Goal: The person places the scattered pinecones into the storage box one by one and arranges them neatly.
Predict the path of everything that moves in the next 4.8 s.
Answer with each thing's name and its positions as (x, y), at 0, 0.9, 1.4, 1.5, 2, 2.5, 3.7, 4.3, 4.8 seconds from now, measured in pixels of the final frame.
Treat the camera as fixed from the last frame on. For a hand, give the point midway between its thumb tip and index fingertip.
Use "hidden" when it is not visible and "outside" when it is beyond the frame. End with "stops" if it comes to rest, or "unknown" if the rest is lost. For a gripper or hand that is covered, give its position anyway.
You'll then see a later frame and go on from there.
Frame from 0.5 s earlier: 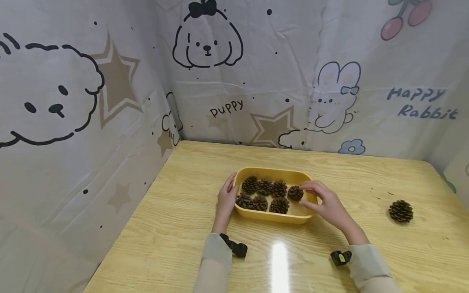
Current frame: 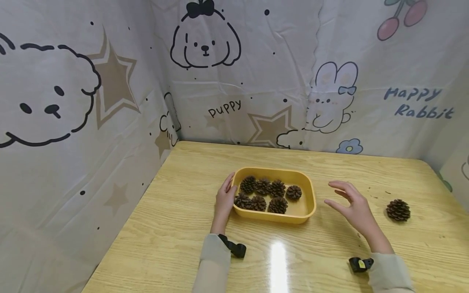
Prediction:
brown pinecone: (398, 210) (398, 210) (398, 210) (398, 210) (399, 211) (391, 204) (336, 192) (310, 194) (301, 201)
right hand: (324, 191) (375, 193) (394, 198) (395, 200) (393, 201) (386, 197) (335, 189) (309, 192) (296, 199)

